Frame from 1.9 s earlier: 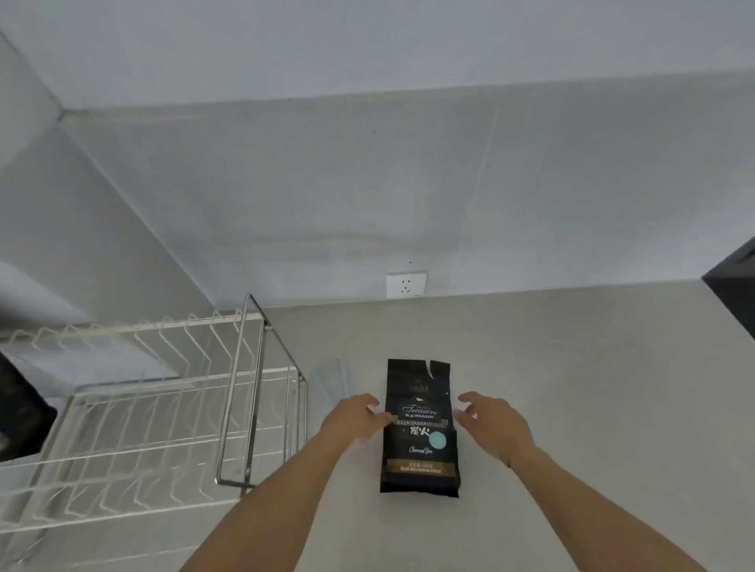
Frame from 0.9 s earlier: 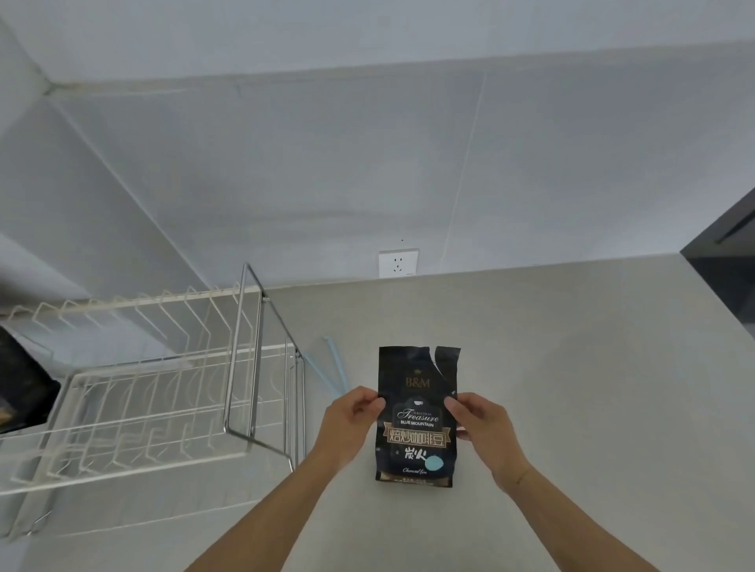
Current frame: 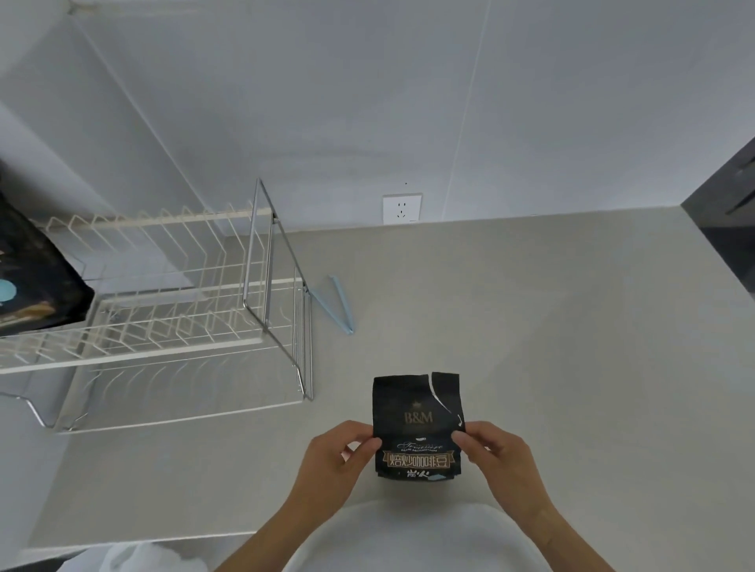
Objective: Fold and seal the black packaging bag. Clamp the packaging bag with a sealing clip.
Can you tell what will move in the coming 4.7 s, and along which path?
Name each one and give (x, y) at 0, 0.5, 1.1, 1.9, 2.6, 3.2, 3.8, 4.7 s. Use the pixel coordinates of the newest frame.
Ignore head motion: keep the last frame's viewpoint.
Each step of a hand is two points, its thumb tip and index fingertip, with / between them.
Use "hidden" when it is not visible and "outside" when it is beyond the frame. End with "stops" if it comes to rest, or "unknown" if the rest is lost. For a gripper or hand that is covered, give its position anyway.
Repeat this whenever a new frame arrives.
black coffee bag: (418, 429) (417, 430) (417, 454) (421, 460) (417, 455) stops
light blue sealing clip: (337, 308) (337, 308) (337, 308) (337, 308) (337, 308) (337, 308) (337, 308) (357, 321)
left hand: (375, 438)/(383, 440) (381, 441)/(377, 423) (381, 433)/(382, 431) (417, 431)/(391, 432) (384, 436)/(379, 436) (387, 456)/(383, 443) (366, 445)/(375, 437) (367, 347)/(352, 343)
right hand: (457, 436)/(453, 439) (450, 443)/(450, 411) (445, 442)/(444, 435) (430, 430)/(443, 438) (449, 448)/(461, 447) (442, 463)/(438, 449) (436, 458)/(436, 450) (435, 449)/(438, 440)

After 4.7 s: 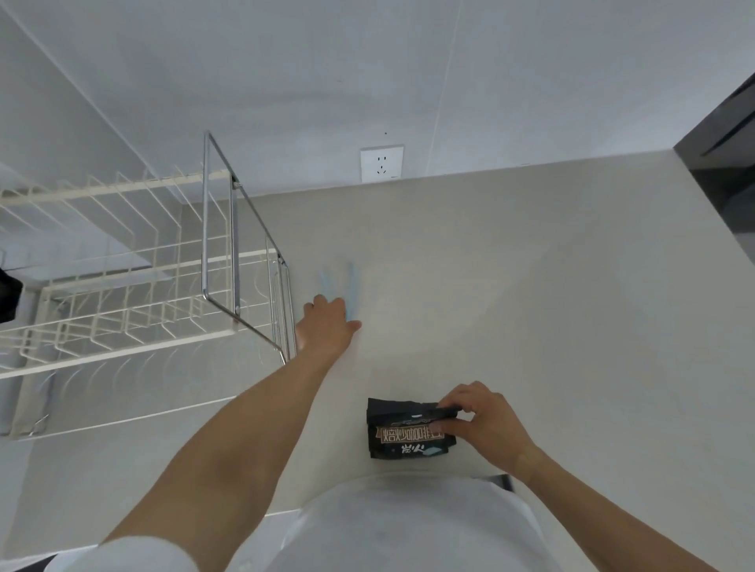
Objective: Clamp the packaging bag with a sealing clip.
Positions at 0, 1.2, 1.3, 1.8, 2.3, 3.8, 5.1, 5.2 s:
black coffee bag: (409, 430) (410, 433) (409, 433) (411, 433) (411, 436) (416, 434) (436, 442) (436, 443)
light blue sealing clip: (340, 290) (406, 412) (408, 414) (417, 413) (416, 419) (435, 416) (462, 421) (462, 422)
left hand: (354, 319)/(337, 316) (362, 419)/(356, 413) (366, 420)/(357, 412) (379, 418)/(365, 410) (381, 423)/(368, 410) (398, 417)/(409, 404) (441, 409)/(444, 408) (439, 406)/(443, 408)
right hand: (433, 423)/(434, 413) (432, 421)/(431, 410) (433, 422)/(430, 410) (430, 420)/(430, 407) (437, 426)/(434, 415) (449, 417)/(460, 407) (439, 424)/(443, 405) (438, 424)/(443, 407)

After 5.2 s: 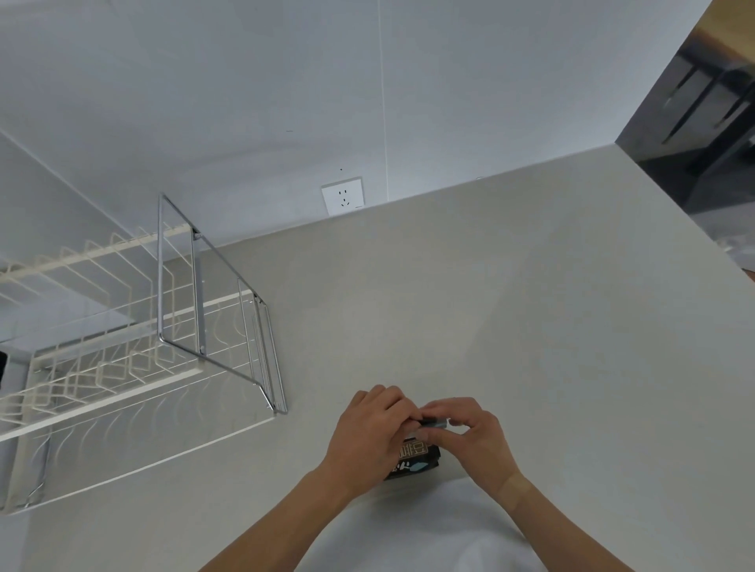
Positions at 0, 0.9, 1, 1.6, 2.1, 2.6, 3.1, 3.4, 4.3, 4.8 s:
black coffee bag: (415, 454) (403, 453) (396, 450) (375, 460) (375, 459) (373, 456) (374, 454) (376, 452) (406, 450) (392, 444)
light blue sealing clip: (422, 426) (411, 435) (398, 436) (363, 440) (366, 440) (359, 444) (362, 443) (365, 444) (419, 433) (397, 433)
left hand: (414, 417)/(418, 418) (404, 416)/(405, 411) (387, 420)/(386, 408) (353, 434)/(350, 423) (353, 438)/(348, 426) (348, 447)/(343, 432) (356, 445)/(351, 434) (358, 443)/(351, 433) (404, 427)/(408, 429) (391, 452)/(385, 390)
right hand: (417, 436)/(419, 418) (415, 438)/(415, 419) (413, 436)/(411, 413) (355, 434)/(351, 428) (361, 426)/(359, 431) (366, 442)/(363, 432) (371, 438)/(373, 436) (364, 443)/(367, 434) (411, 444)/(411, 424) (414, 459)/(414, 397)

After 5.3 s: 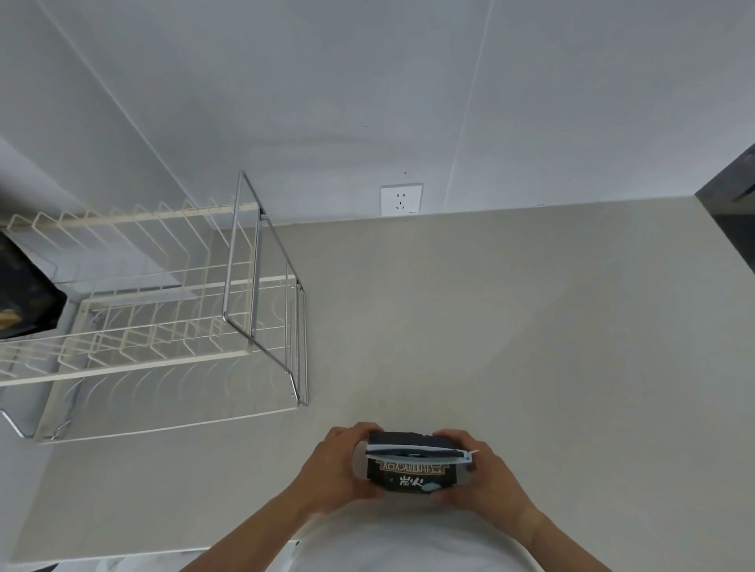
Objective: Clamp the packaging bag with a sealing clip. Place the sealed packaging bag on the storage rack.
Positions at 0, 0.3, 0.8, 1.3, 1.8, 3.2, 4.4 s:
black coffee bag: (412, 465) (411, 459) (411, 421) (417, 261) (192, 128) (68, 287) (65, 256)
light blue sealing clip: (416, 454) (417, 450) (417, 411) (423, 235) (190, 73) (71, 264) (68, 233)
left hand: (389, 497)/(387, 433) (389, 487)/(384, 428) (389, 443)/(382, 388) (379, 329)/(356, 252) (134, 217)/(119, 109) (29, 319)/(27, 249) (5, 211)/(14, 206)
right hand: (435, 504)/(432, 440) (432, 497)/(431, 434) (433, 450)/(431, 389) (451, 306)/(464, 213) (212, 190)/(248, 86) (85, 303)/(111, 249) (115, 275)/(130, 221)

